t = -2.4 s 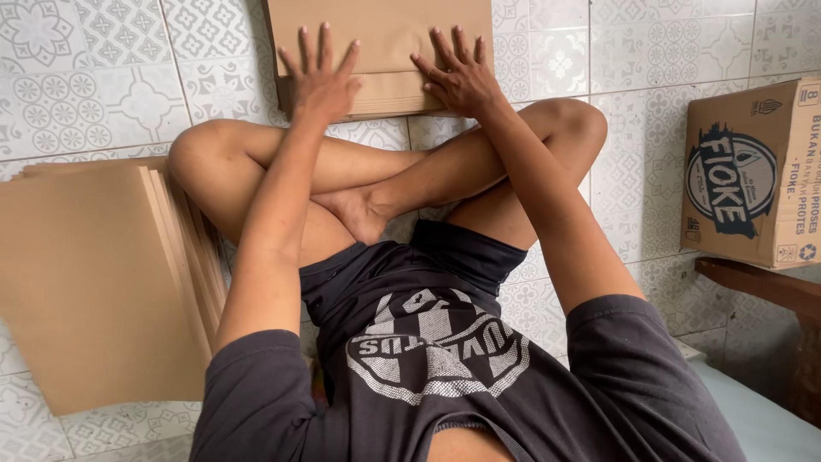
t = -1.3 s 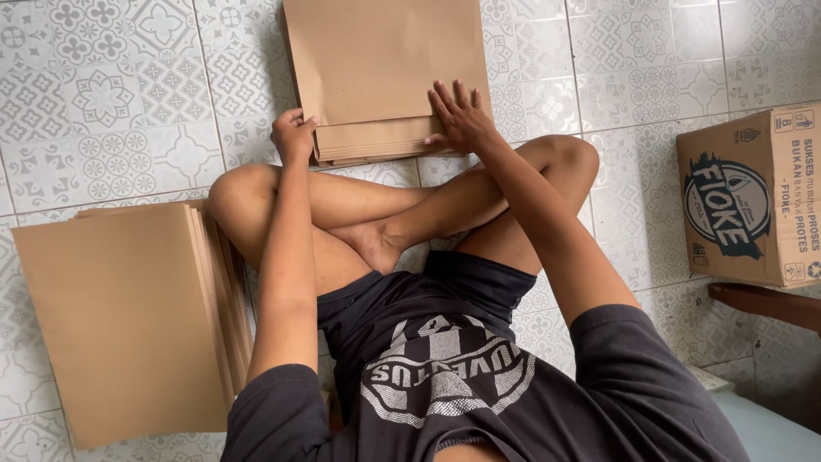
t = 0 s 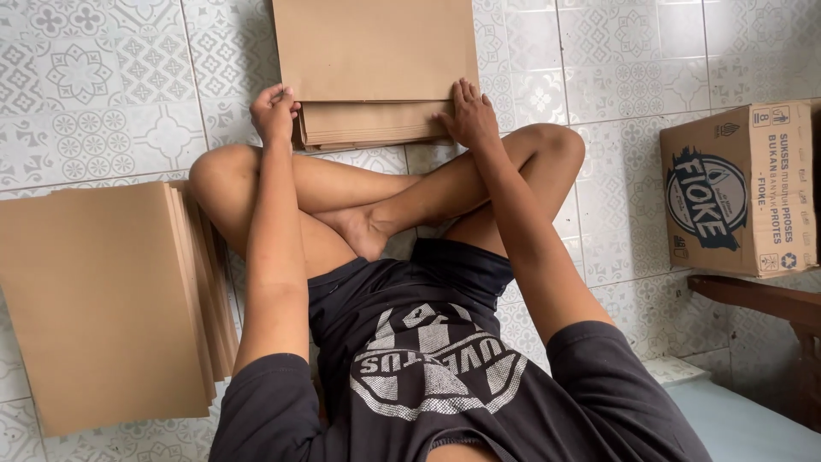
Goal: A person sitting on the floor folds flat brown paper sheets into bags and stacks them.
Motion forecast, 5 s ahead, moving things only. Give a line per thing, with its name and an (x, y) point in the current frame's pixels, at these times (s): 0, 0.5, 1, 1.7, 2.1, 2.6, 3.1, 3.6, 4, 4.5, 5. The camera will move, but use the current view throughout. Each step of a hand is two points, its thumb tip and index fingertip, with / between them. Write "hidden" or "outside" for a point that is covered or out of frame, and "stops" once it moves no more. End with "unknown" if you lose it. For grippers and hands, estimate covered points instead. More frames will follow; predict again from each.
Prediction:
brown paper sheet: (375, 36) (355, 43) (351, 66) (193, 207) (130, 268) (161, 258) (129, 269) (101, 293) stops
brown paper sheet: hidden (412, 39) (412, 39) (412, 39) (412, 39) (412, 39) (412, 39) (412, 39) (390, 55) (391, 60) (397, 74)
left hand: (289, 91)/(286, 87) (322, 94)/(306, 76) (309, 88)/(287, 64) (75, 199)/(76, 202) (37, 269)/(8, 251) (82, 258)/(39, 246) (64, 285)/(13, 276) (124, 192)/(92, 167) (321, 110)/(301, 91) (319, 136)/(303, 104) (326, 131)/(308, 103)
right hand: (435, 115)/(459, 81) (396, 153)/(392, 125) (438, 87)/(447, 86) (257, 272)/(230, 196) (168, 373)/(148, 314) (212, 310)/(156, 302) (230, 322)/(169, 307) (332, 152)/(325, 126) (476, 100)/(502, 89) (476, 116)/(491, 93) (482, 115)/(492, 84)

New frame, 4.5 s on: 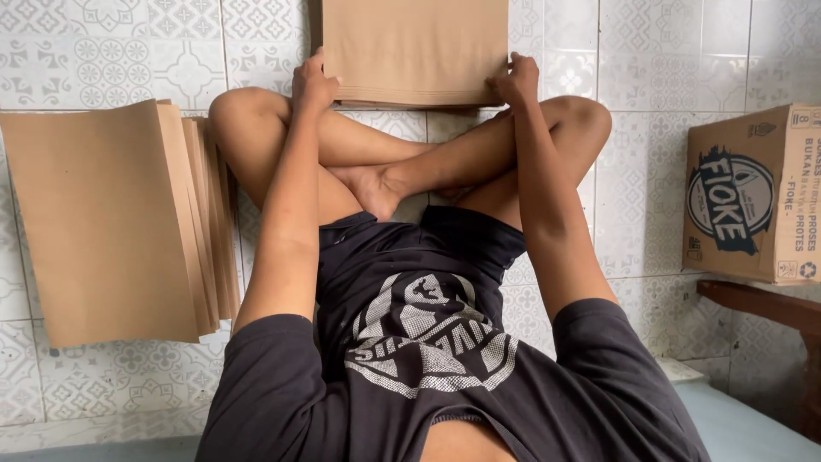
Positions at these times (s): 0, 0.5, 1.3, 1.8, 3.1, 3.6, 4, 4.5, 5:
brown paper sheet: (414, 23) (419, 38) (411, 50) (415, 50) (440, 38) (426, 36) (422, 45) (418, 67) (424, 54)
left hand: (333, 83)/(320, 50) (340, 79)/(325, 49) (336, 79)/(326, 57) (344, 63)/(324, 41) (347, 77)/(348, 53) (364, 68)/(350, 63) (358, 77)/(345, 57) (350, 87)/(343, 40) (361, 105)/(354, 72)
right hand: (492, 81)/(509, 60) (497, 80)/(510, 48) (490, 84)/(493, 48) (481, 81)/(508, 44) (381, 56)/(378, 69) (448, 57)/(455, 35) (498, 64)/(507, 57) (501, 82)/(500, 66) (495, 109)/(493, 74)

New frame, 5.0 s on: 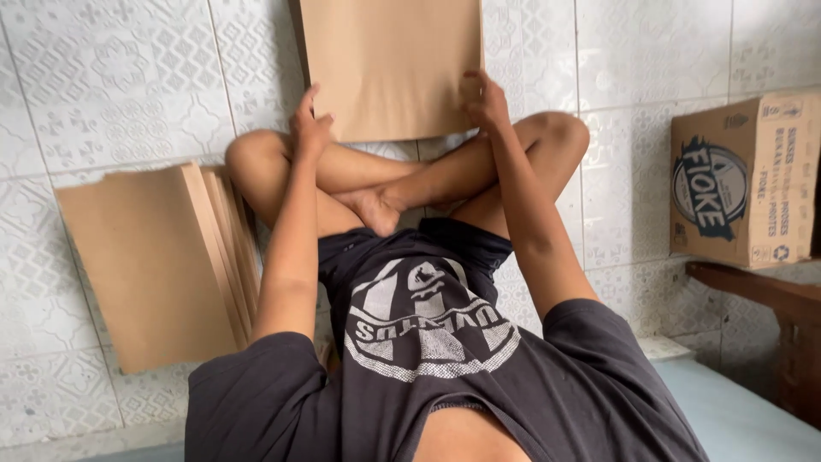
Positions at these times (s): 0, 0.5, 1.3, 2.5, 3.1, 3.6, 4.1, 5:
brown paper sheet: (394, 54) (395, 51) (390, 29) (387, 25) (386, 16) (394, 4) (387, 30) (380, 40)
left hand: (329, 119)/(318, 86) (340, 105)/(328, 77) (324, 94)/(306, 52) (310, 61)/(301, 27) (306, 53)/(302, 47) (290, 27)/(288, 19) (323, 92)/(323, 90) (307, 81)/(305, 76)
right hand: (470, 111)/(466, 75) (473, 104)/(462, 71) (467, 97)/(469, 46) (486, 54)/(488, 24) (479, 47)/(480, 40) (489, 22)/(491, 10) (417, 96)/(421, 63) (471, 71)/(474, 43)

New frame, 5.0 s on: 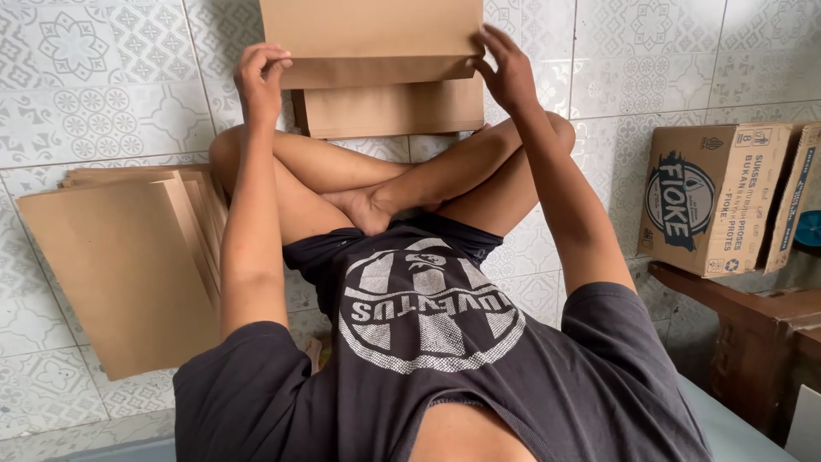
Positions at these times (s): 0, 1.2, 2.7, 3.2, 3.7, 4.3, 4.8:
brown paper sheet: (372, 21) (383, 27) (403, 7) (398, 19) (397, 36) (398, 50) (398, 37)
left hand: (289, 62)/(287, 57) (301, 67)/(307, 74) (396, 60)/(393, 53) (328, 70)/(335, 72) (353, 94)/(351, 71) (338, 103)/(360, 80) (427, 113)/(415, 73)
right hand: (470, 61)/(475, 30) (414, 80)/(404, 69) (424, 62)/(442, 47) (463, 60)/(461, 54) (464, 86)/(453, 58) (443, 97)/(443, 69) (439, 108)/(421, 83)

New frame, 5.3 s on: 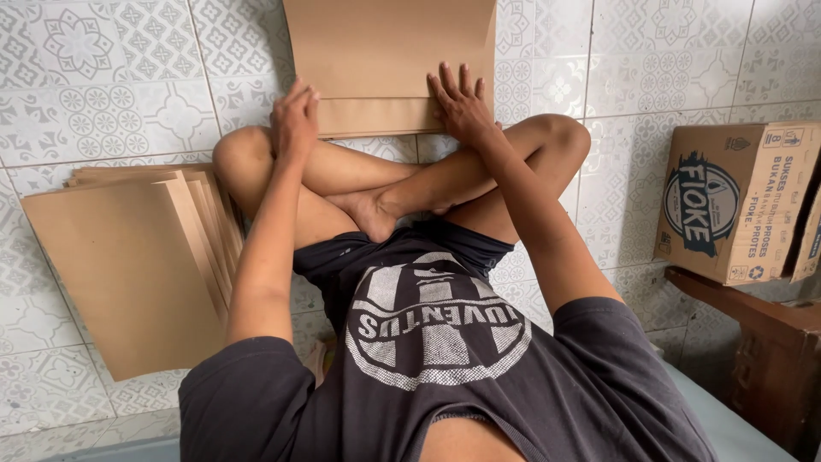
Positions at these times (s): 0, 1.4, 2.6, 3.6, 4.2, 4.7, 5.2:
brown paper sheet: (390, 32) (378, 32) (399, 20) (403, 57) (403, 52) (404, 53) (402, 44)
left hand: (314, 98)/(314, 89) (292, 103)/(282, 83) (298, 74)/(293, 56) (310, 19)/outside (394, 110)/(395, 62) (382, 129)/(388, 103) (346, 108)/(347, 96)
right hand: (435, 112)/(432, 74) (415, 118)/(434, 71) (490, 66)/(498, 60) (497, 21)/outside (439, 118)/(432, 59) (442, 129)/(430, 94) (435, 114)/(434, 85)

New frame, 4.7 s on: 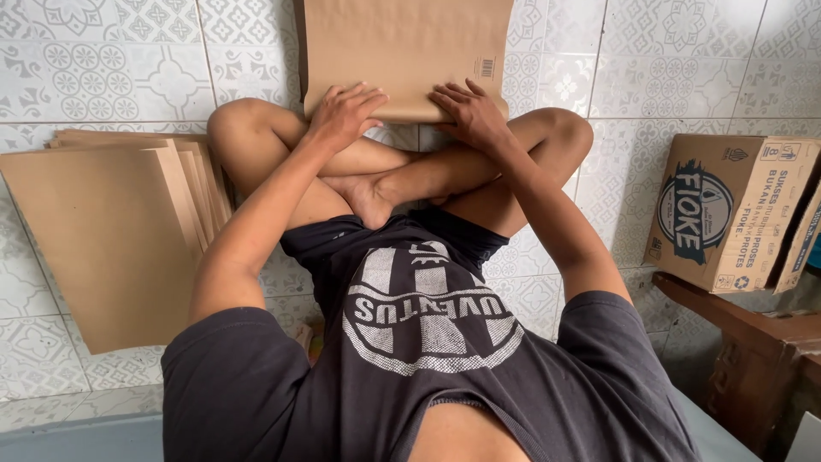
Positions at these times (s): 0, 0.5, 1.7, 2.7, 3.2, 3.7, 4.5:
brown paper sheet: (405, 45) (404, 35) (398, 13) (408, 13) (404, 25) stops
left hand: (377, 123)/(386, 96) (342, 98)/(343, 86) (309, 58)/(309, 50) (310, 54)/(310, 49) (303, 54)/(307, 48) (306, 54)/(307, 49) (327, 64)/(322, 50)
right hand: (439, 127)/(430, 90) (434, 112)/(435, 81) (338, 61)/(334, 57) (392, 60)/(386, 53) (490, 77)/(485, 65) (465, 69)/(467, 68) (438, 67)/(439, 56)

